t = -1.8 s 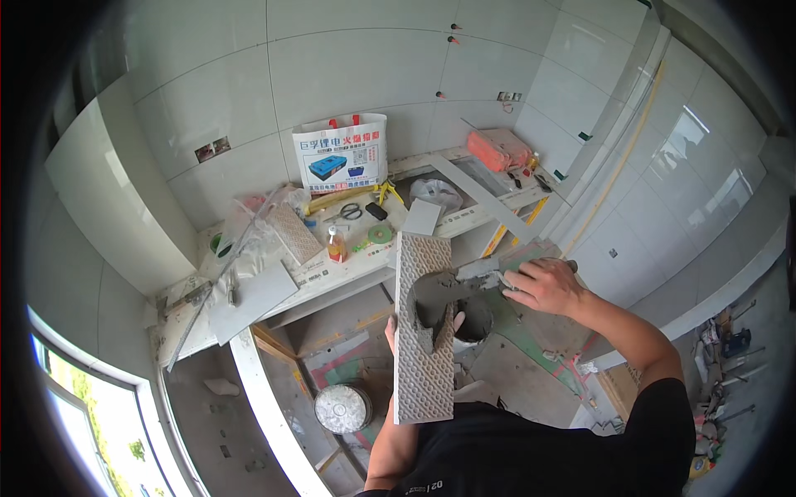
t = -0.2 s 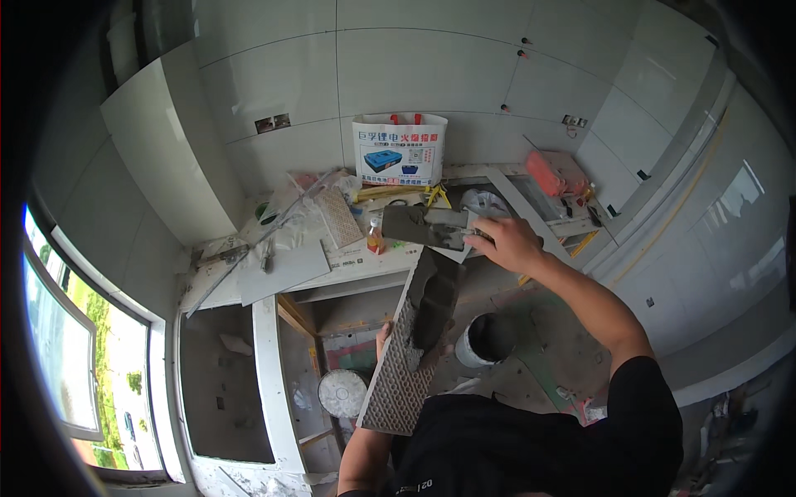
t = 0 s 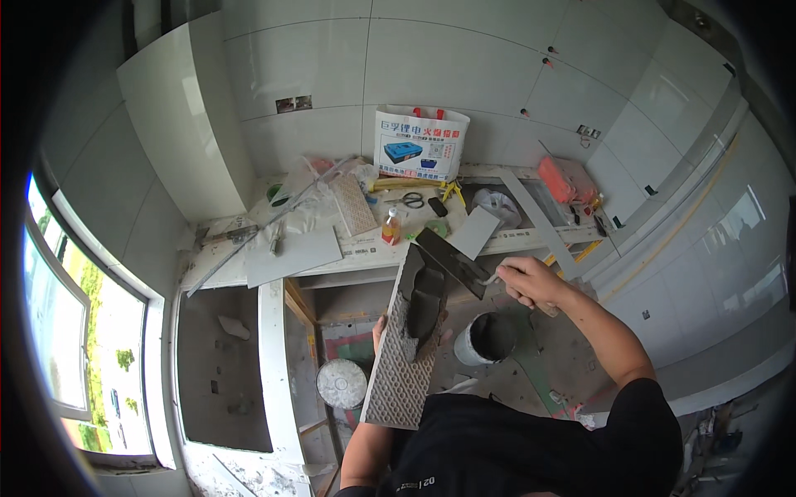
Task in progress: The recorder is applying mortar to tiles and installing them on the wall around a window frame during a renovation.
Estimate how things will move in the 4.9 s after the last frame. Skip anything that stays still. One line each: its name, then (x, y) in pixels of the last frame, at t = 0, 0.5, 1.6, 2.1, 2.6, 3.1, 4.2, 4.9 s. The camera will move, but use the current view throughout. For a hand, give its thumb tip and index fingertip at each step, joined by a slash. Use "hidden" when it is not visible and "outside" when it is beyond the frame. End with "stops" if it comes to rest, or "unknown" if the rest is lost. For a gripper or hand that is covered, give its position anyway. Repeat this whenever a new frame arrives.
long rectangular white tile: (408, 338) (395, 338) (379, 310) (377, 319) (384, 322) (401, 325) (376, 305) (403, 318)
flat metal trowel: (465, 270) (431, 362) (461, 327) (466, 342) (422, 254) (416, 238) (434, 363) (400, 293)
left hand: (386, 315)/(424, 296) (364, 319)/(401, 299) (343, 292)/(366, 261) (339, 307)/(363, 276) (349, 310)/(371, 287) (366, 309)/(392, 280) (342, 290)/(358, 270) (376, 299)/(394, 287)
right hand: (499, 264)/(503, 279) (468, 361)/(478, 354) (496, 330)/(496, 335) (498, 346)/(500, 343) (454, 276)/(463, 266) (444, 243)/(456, 246) (465, 359)/(469, 362) (426, 285)/(436, 296)

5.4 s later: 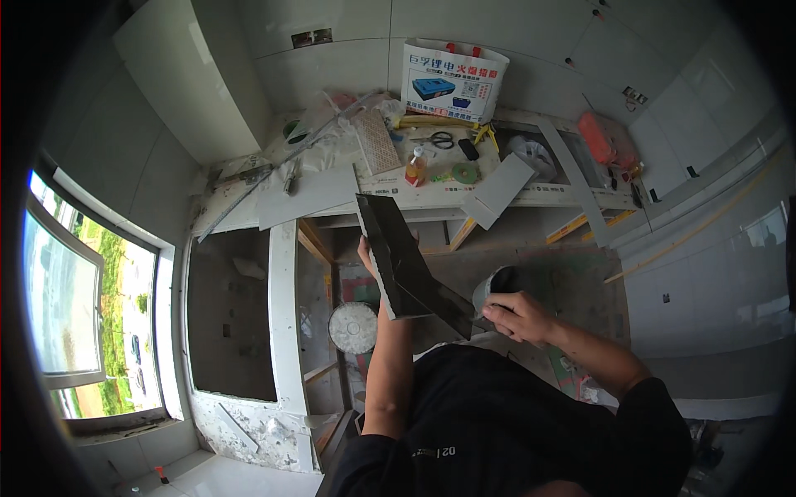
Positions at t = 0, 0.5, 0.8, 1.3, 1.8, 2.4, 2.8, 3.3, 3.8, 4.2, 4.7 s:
long rectangular white tile: (394, 258) (392, 235) (381, 249) (377, 261) (385, 276) (412, 279) (429, 281) (449, 283) (460, 298) (470, 294) (475, 296)
flat metal trowel: (450, 307) (475, 286) (480, 274) (450, 283) (422, 242) (447, 257) (452, 245) (535, 290) (522, 306) (504, 303) (547, 299)
left hand: (368, 237)/(386, 220) (356, 219)/(374, 195) (344, 237)/(364, 210) (347, 244)/(362, 220) (359, 259)/(388, 235) unknown
right hand: (486, 312)/(488, 323) (511, 293)/(511, 296) (513, 289)/(514, 291) (498, 284)/(501, 275) (472, 238)/(478, 228) (476, 268)/(482, 271) (478, 267)/(490, 267) (541, 305)/(532, 318) (527, 317)/(528, 321) (504, 312)/(506, 321) (518, 306)/(518, 307)

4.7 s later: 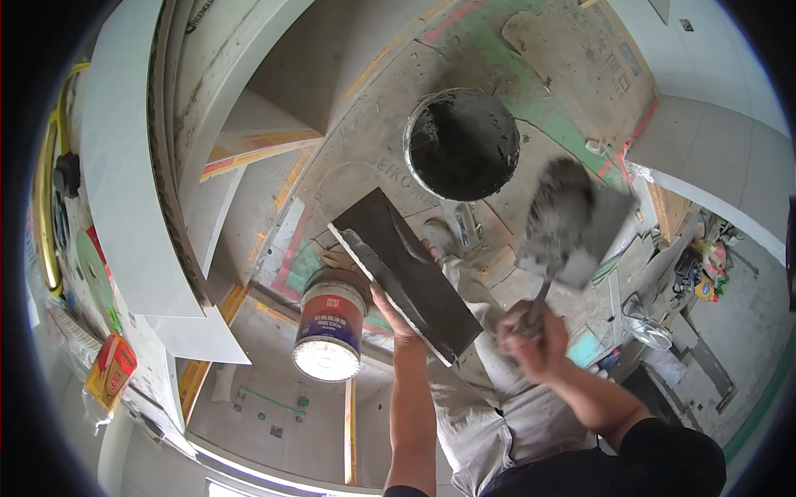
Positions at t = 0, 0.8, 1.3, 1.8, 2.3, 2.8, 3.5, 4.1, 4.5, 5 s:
long rectangular white tile: (404, 277) (396, 296) (392, 291) (403, 270) (395, 295) (391, 290) (394, 260) (400, 282) (401, 283) (398, 303)
flat metal trowel: (570, 239) (471, 156) (466, 191) (472, 293) (473, 152) (478, 199) (522, 283) (494, 331) (541, 266) (475, 167)
left hand: (369, 284)/(409, 243) (362, 300)/(397, 264) (357, 297)/(390, 259) (366, 272)/(402, 232) (359, 300)/(388, 264) (353, 294)/(379, 258) (351, 256)/(378, 220) (359, 287)/(370, 250) (357, 284)/(379, 248) (362, 303)/(387, 269)
right hand: (504, 329)/(505, 315) (498, 181)/(507, 175) (500, 219)/(510, 231) (485, 345)/(491, 336) (494, 180)/(502, 171) (517, 228)/(526, 236) (529, 338)/(539, 337) (524, 356)/(532, 357) (568, 297)/(574, 305) (488, 186)/(497, 179)

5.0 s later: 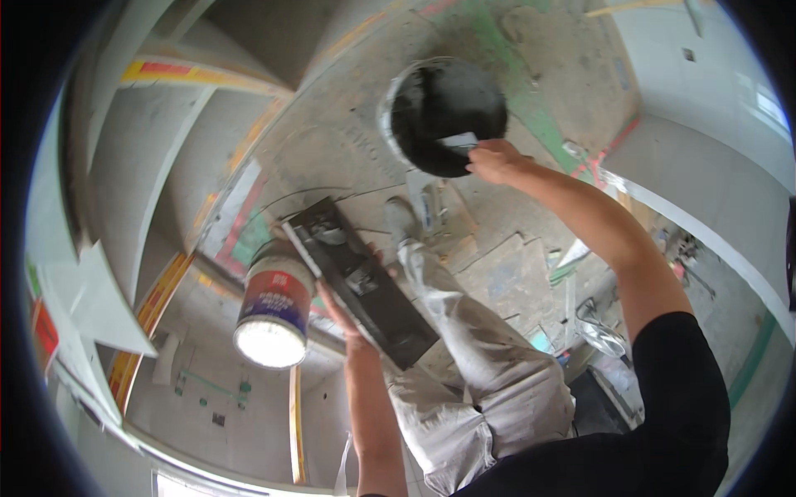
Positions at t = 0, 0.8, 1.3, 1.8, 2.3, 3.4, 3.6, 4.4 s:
long rectangular white tile: (359, 283) (374, 250) (364, 293) (359, 326) (332, 337) (331, 335) (341, 338) (345, 406)
flat metal trowel: (459, 143) (467, 288) (451, 169) (482, 188) (460, 335) (480, 324) (479, 257) (472, 156)
left hand: (318, 280)/(350, 242) (329, 242)/(369, 204) (319, 286)/(351, 248) (310, 322)/(348, 278) (292, 344)/(300, 302) (290, 338)/(311, 294) (300, 342)/(327, 298) (308, 405)/(322, 371)
right hand: (470, 164)/(480, 159) (481, 338)/(487, 325) (467, 204)/(474, 198) (488, 226)/(489, 235) (503, 339)/(513, 338) (521, 330)/(533, 326) (515, 277)/(519, 289) (515, 220)/(519, 222)

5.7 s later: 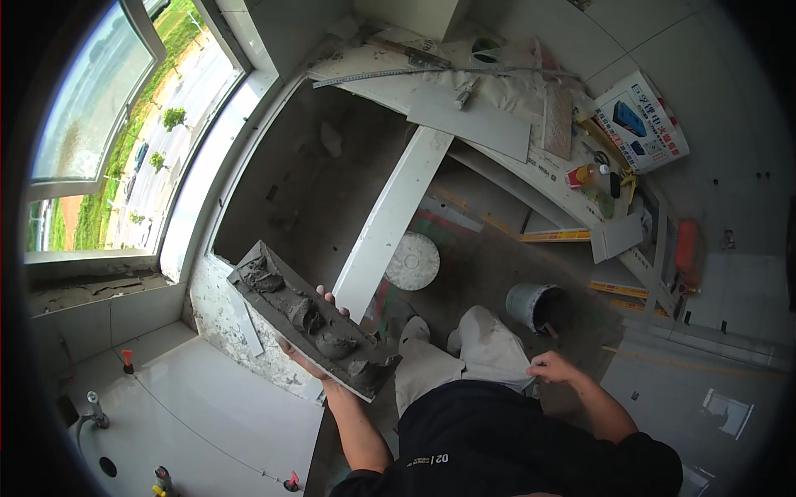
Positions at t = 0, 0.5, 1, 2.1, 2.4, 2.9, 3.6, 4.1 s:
long rectangular white tile: (311, 321) (311, 265) (245, 147) hidden hidden hidden hidden hidden
left hand: (279, 337)/(305, 289) (266, 282)/(302, 227) (174, 192)/(247, 114) unknown
right hand: (528, 372)/(535, 376) (537, 277)/(537, 280) (541, 130)/(543, 134) unknown

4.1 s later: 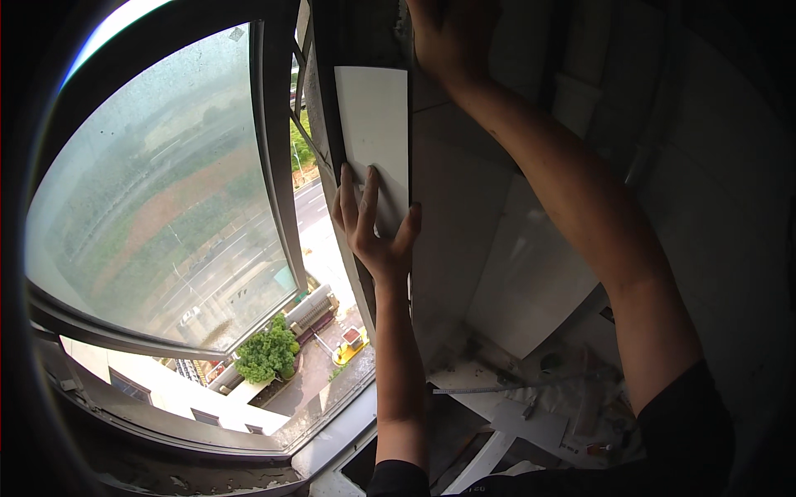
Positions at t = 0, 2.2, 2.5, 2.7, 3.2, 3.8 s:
long rectangular white tile: (377, 168) (387, 194) (383, 199) (385, 200) (386, 200) hidden
left hand: (419, 204)/(370, 171) (425, 198)/(391, 136) (427, 200)/(398, 143) (426, 179)/(392, 114) (428, 169)/(386, 106) unknown

